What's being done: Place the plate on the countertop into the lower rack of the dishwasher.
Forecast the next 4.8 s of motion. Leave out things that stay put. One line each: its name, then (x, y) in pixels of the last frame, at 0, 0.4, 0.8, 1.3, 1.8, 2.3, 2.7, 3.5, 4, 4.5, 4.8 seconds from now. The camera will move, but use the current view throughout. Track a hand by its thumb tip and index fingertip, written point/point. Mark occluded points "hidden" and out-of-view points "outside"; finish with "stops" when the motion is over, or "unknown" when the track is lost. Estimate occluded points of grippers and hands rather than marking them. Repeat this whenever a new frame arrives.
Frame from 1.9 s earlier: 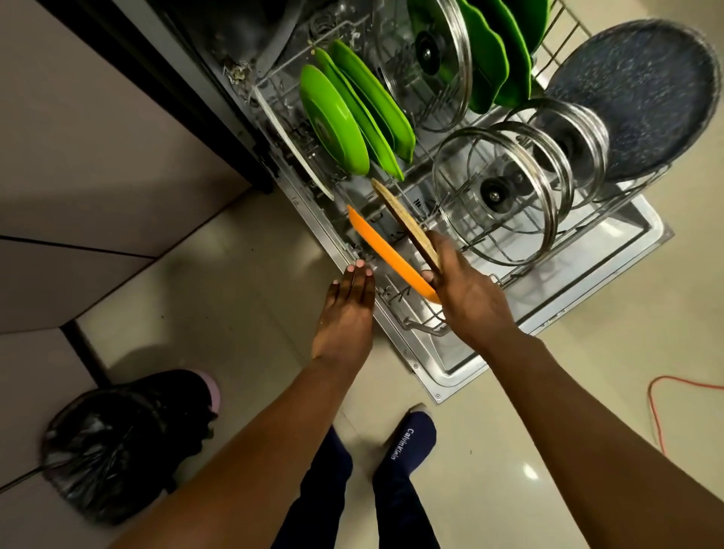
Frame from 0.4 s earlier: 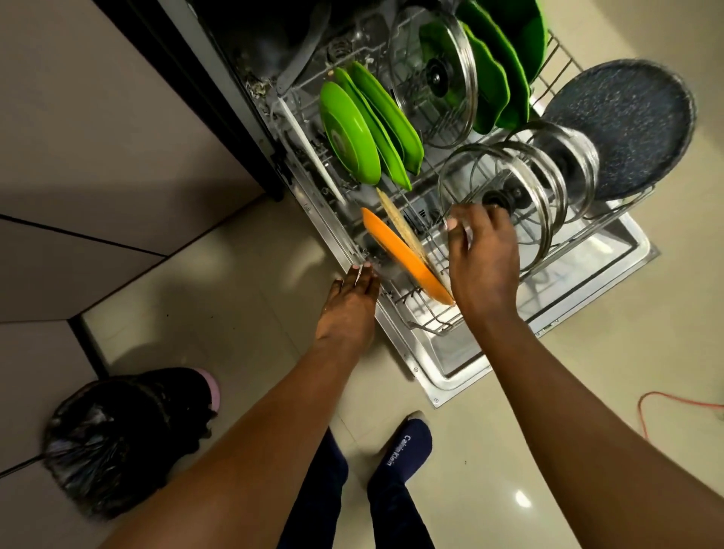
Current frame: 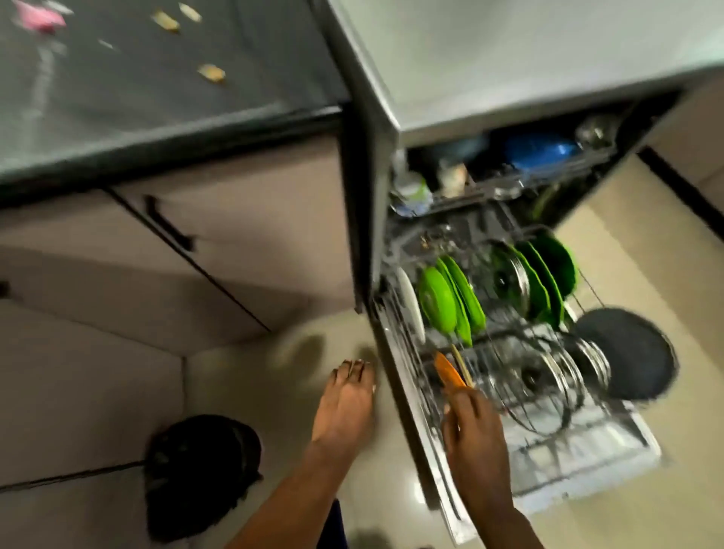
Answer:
grey speckled plate: hidden outside outside outside outside outside outside outside (247, 387) (573, 417) (544, 392)
left hand: (364, 385)/(371, 358) outside outside outside outside outside outside outside (220, 404)/(222, 389) (450, 489)/(429, 447) (471, 466)/(441, 417)
right hand: (453, 414)/(447, 401) (171, 318)/(176, 300) outside outside outside outside outside outside (313, 467)/(301, 410) (618, 477)/(614, 442) (571, 422)/(569, 407)

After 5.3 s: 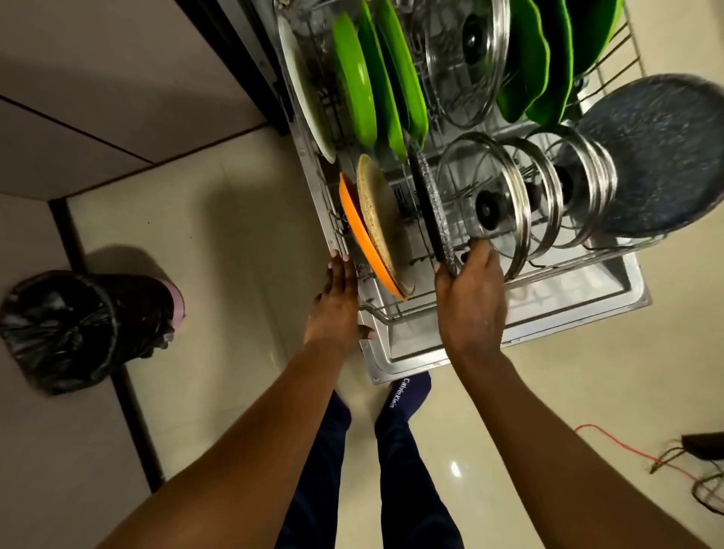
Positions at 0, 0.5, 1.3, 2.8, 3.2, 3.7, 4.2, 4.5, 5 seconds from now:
tan speckled plate: (382, 224) (382, 224) (371, 205) (366, 206) (364, 200) (367, 171) outside outside outside
left hand: (375, 332)/(344, 253) (371, 328)/(343, 255) (371, 326)/(344, 254) (328, 303)/(343, 252) (332, 303)/(342, 250) (357, 308)/(341, 263) (426, 370)/(437, 318) (424, 350)/(443, 296) (408, 377)/(429, 315)
right hand: (444, 269)/(467, 249) (441, 278)/(446, 264) (354, 256)/(371, 202) (384, 281)/(396, 248) (401, 267)/(410, 237) (424, 240)/(424, 235) outside outside outside

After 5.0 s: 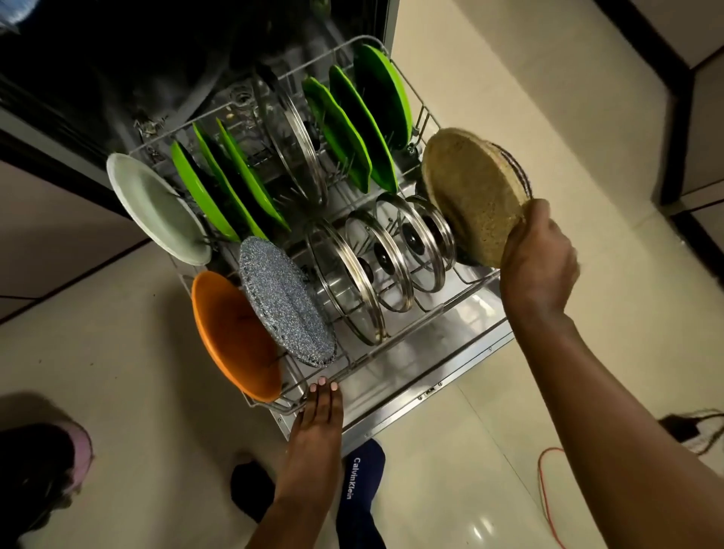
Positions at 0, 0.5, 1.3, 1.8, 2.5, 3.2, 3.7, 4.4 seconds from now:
left hand: (318, 468)/(328, 391) (323, 432)/(325, 374) outside unknown
right hand: (533, 231)/(531, 218) (540, 224)/(548, 219) outside/(129, 536) unknown

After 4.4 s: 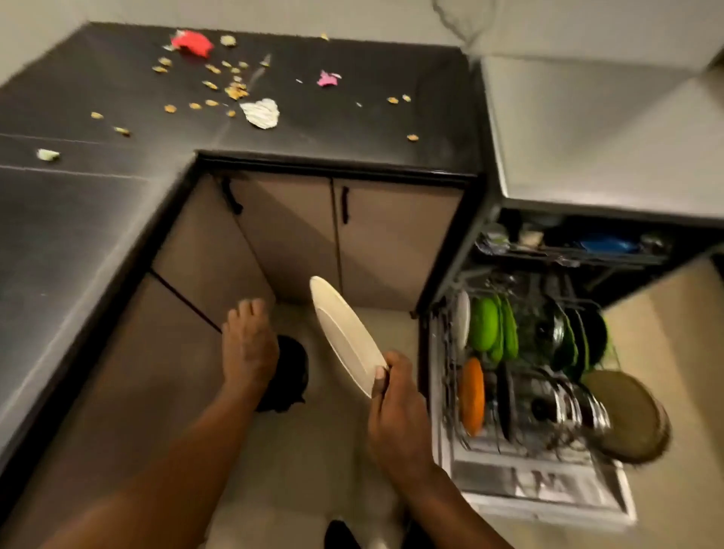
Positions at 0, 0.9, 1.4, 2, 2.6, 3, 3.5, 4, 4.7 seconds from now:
white plate with pink flowers: (348, 336) (520, 387) (491, 378) (492, 387) stops
lower dishwasher wire rack: (537, 371) (537, 371) (537, 371) (537, 371) (537, 371) (537, 371) (540, 370) (532, 334) (525, 277)
left hand: (259, 328)/(260, 318) (447, 430)/(447, 409) (445, 421)/(447, 400) (450, 443)/(446, 430) (549, 477)/(549, 461) (556, 473)/(559, 456) (552, 446)/(545, 451) (532, 413)/(534, 409) (510, 318)/(510, 315)
right hand: (372, 372)/(375, 354) (535, 406)/(532, 405) (492, 410)/(496, 401) (512, 447)/(516, 436) (613, 494)/(609, 474) (598, 489)/(590, 464) (589, 454)/(584, 449) (573, 425)/(574, 410) (555, 331)/(551, 320)

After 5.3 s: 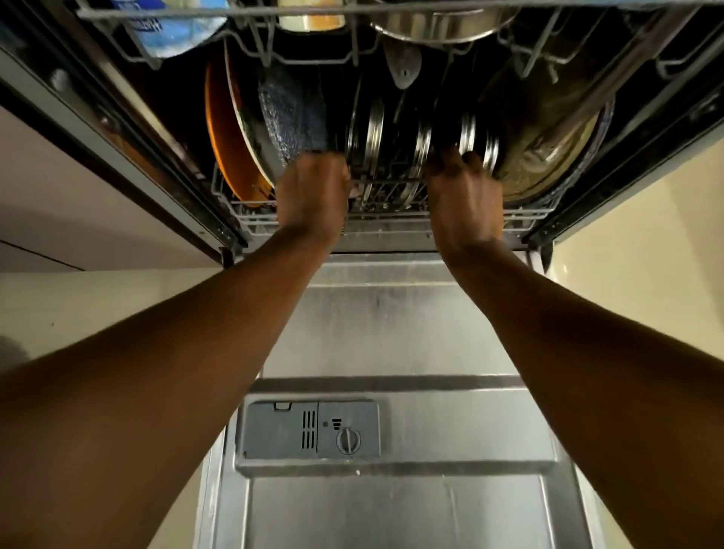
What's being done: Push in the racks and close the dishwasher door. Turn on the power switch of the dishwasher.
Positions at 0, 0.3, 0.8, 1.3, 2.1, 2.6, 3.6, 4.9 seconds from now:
lower dishwasher wire rack: (390, 119) (390, 121) (392, 158) (392, 158) (392, 158) (392, 158) hidden hidden
steel dishwasher door: (396, 453) (396, 453) (396, 453) (401, 437) (413, 515) hidden hidden hidden
left hand: (344, 171)/(344, 172) (344, 176)/(343, 174) (352, 437)/(346, 390) outside outside unknown
right hand: (455, 178)/(438, 158) (459, 183)/(441, 163) (417, 435)/(422, 396) outside outside unknown

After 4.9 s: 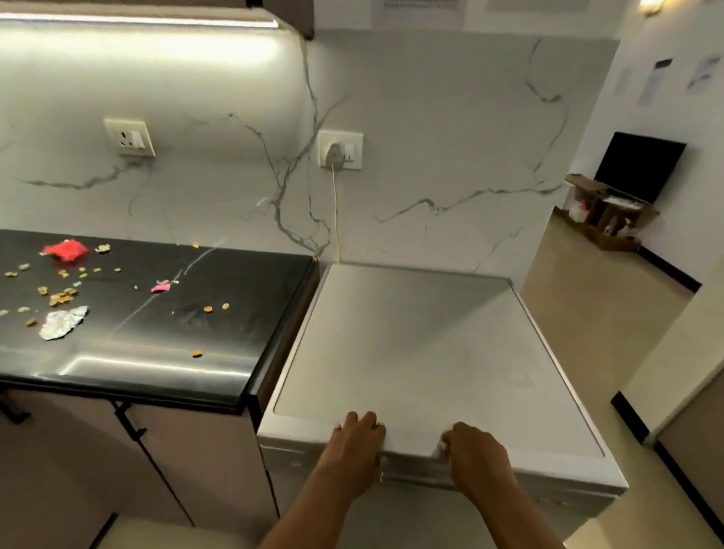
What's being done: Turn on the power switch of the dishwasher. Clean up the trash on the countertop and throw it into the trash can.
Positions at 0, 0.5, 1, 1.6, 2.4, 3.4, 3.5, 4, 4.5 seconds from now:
left hand: (381, 453)/(380, 430) (375, 390)/(383, 390) (350, 249)/(353, 228) (339, 220)/(338, 197) (347, 260)/(346, 262) (193, 382)/(202, 372) (175, 390)/(184, 378) (151, 347)/(147, 337) (104, 316)/(88, 306)
right hand: (447, 443)/(445, 446) (405, 352)/(411, 361) (382, 242)/(380, 216) (359, 195)/(358, 161) (382, 276)/(378, 267) (260, 376)/(260, 373) (240, 384)/(243, 381) (190, 348)/(229, 330) (184, 317)/(213, 310)

